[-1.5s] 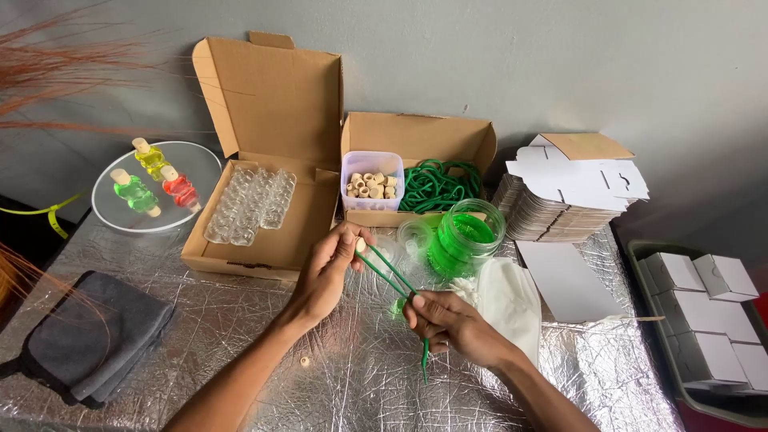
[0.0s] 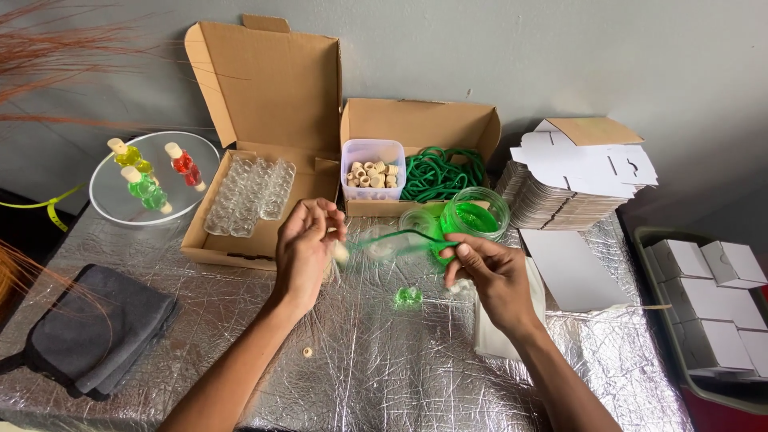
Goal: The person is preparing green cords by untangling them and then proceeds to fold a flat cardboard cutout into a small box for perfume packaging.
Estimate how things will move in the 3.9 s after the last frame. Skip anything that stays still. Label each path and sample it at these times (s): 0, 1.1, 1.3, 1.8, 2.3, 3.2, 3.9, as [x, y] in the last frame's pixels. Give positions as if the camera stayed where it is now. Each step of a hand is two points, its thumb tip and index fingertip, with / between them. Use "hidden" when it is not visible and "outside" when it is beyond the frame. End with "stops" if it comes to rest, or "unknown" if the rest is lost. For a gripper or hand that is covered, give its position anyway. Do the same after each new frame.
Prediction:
green cord: [402, 235] [387, 293] [386, 293] [389, 294] [392, 295] [394, 317] [395, 302]
left hand: [317, 206]/[334, 209] [406, 278]/[411, 277] [410, 278]/[409, 281] [402, 271]/[408, 273] [411, 277]/[414, 278] [417, 281]/[417, 287] [407, 270]/[407, 271]
right hand: [458, 247]/[446, 233] [419, 283]/[415, 267] [416, 285]/[414, 266] [419, 283]/[419, 259] [418, 284]/[425, 257] [424, 279]/[424, 275] [421, 298]/[424, 254]

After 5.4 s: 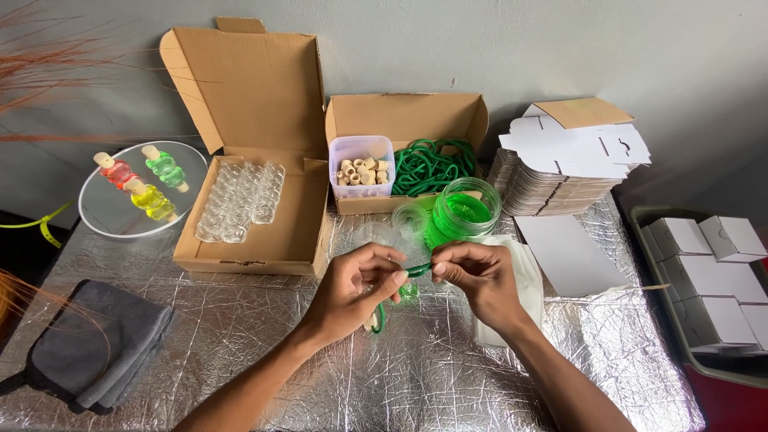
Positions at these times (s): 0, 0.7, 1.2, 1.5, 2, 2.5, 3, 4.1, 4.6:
green cord: [408, 274] [380, 329] [370, 332] [370, 332] [370, 339] [384, 343] [374, 346] [370, 334] [368, 339]
left hand: [403, 278]/[410, 262] [408, 282]/[413, 281] [409, 287]/[417, 292] [412, 290]/[421, 291] [416, 293]/[424, 297] [411, 298]/[413, 290] [410, 294]/[414, 277] [402, 293]/[417, 293] [408, 300]/[413, 319]
right hand: [432, 267]/[433, 265] [414, 278]/[412, 267] [415, 285]/[414, 279] [418, 283]/[417, 284] [420, 278]/[420, 286] [420, 275]/[420, 277] [421, 274]/[422, 276] [409, 280]/[407, 269] [407, 292]/[414, 286]

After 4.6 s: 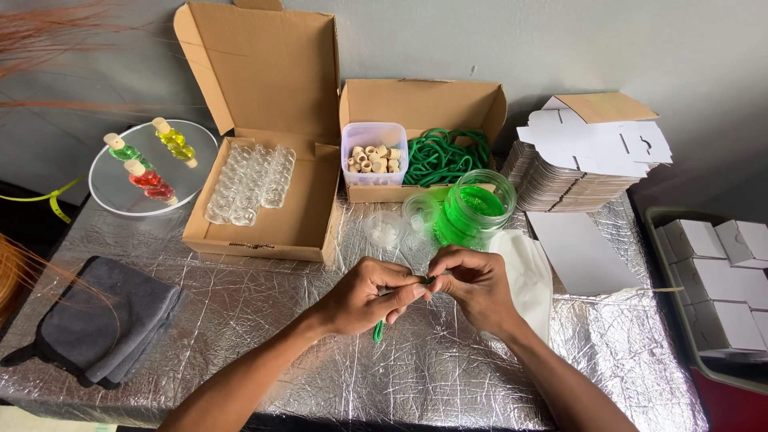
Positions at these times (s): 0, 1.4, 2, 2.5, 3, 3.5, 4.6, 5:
green cord: [379, 329] [373, 320] [370, 314] [356, 292] [361, 307] [363, 306] [366, 311] [364, 312]
left hand: [421, 292]/[425, 311] [419, 308]/[425, 311] [417, 302]/[423, 299] [381, 246]/[383, 250] [400, 262]/[400, 256] [405, 265]/[408, 261] [407, 274]/[411, 271] [406, 276]/[410, 275]
right hand: [420, 284]/[427, 277] [423, 294]/[426, 296] [421, 294]/[422, 296] [410, 319]/[409, 348] [354, 371]/[312, 352] [356, 376]/[355, 371] [412, 269]/[414, 259] [413, 269]/[411, 260]

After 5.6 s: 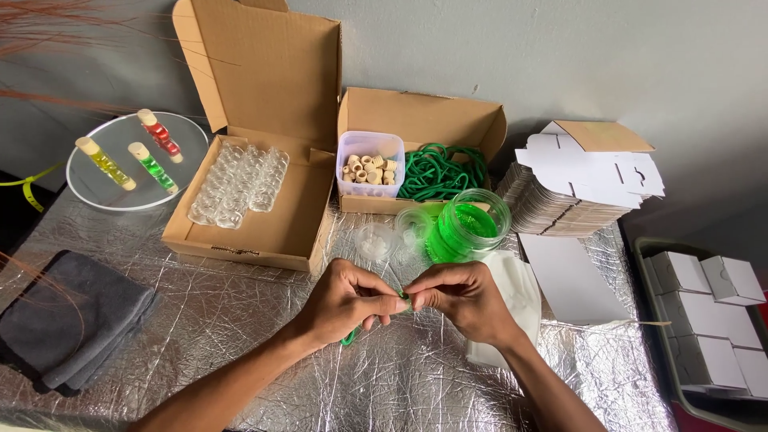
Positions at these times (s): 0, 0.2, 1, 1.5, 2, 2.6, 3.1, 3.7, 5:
green cord: [349, 337] [351, 338] [362, 339] [380, 300] [373, 315] [370, 317] [382, 294] [375, 309] [378, 329]
left hand: [400, 306]/[404, 305] [399, 307]/[404, 309] [403, 297]/[407, 296] [401, 282]/[405, 279] [395, 282]/[400, 271] [396, 287]/[403, 278] [405, 292]/[410, 270] stops
right hand: [409, 303]/[405, 291] [410, 303]/[406, 293] [407, 298]/[405, 287] [411, 285]/[408, 277] [413, 279]/[414, 270] [406, 282]/[407, 271] [411, 278]/[409, 265] [428, 261]/[414, 249] [406, 287]/[405, 288]

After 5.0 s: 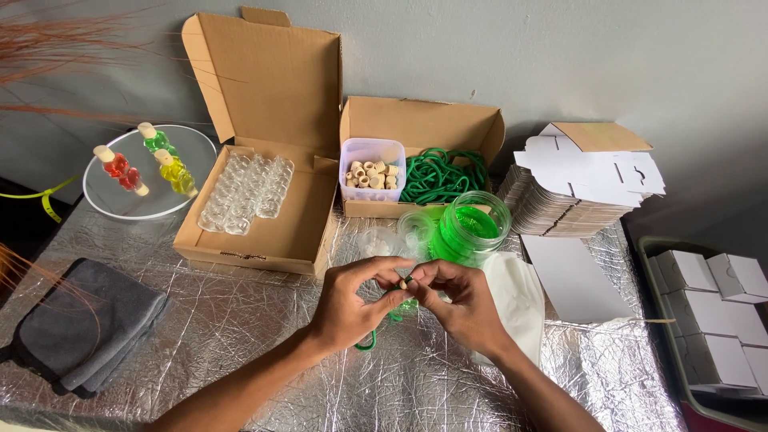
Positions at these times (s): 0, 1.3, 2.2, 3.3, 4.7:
green cord: [379, 326] [388, 293] [402, 279] [421, 274] [423, 275]
right hand: [406, 286]/[406, 287] [420, 273]/[413, 280] [431, 263]/[429, 270] [452, 250]/[453, 263] [419, 282]/[418, 287]

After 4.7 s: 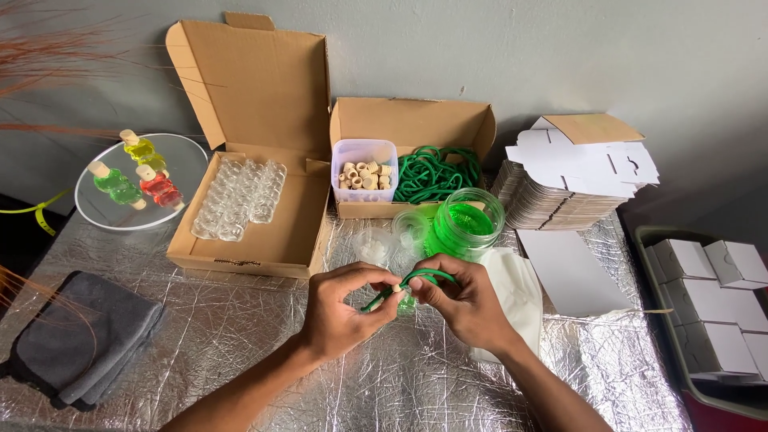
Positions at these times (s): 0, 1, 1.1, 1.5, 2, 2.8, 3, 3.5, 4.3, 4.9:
green cord: [414, 276] [436, 270] [434, 271] [432, 302] [429, 307] [427, 287] [418, 283] [418, 278] [425, 284] [441, 302]
ribbed wooden bottle cap: hidden [382, 295] [382, 297] [388, 284] [395, 284] [390, 281] [390, 281] [386, 280] [391, 280] [413, 270]
small wooden bead: [396, 288] [398, 292] [398, 295] [404, 286] [409, 280] [402, 286] [404, 279] [406, 274] [403, 280] [427, 270]
left hand: [399, 294]/[400, 281] [401, 299]/[401, 286] [400, 301]/[401, 289] [405, 295]/[402, 270] [404, 292]/[406, 277] [400, 291]/[389, 274] [400, 291]/[391, 277] [392, 283]/[400, 270] [385, 284]/[399, 257] [409, 305]/[395, 238]
right hand: [411, 282]/[411, 288] [481, 242]/[482, 247] [477, 244]/[478, 250] [437, 276]/[437, 271] [414, 282]/[411, 274] [407, 288]/[405, 285] [405, 286]/[400, 269] [404, 280]/[399, 274] [399, 285]/[391, 283] [411, 274]/[404, 264]

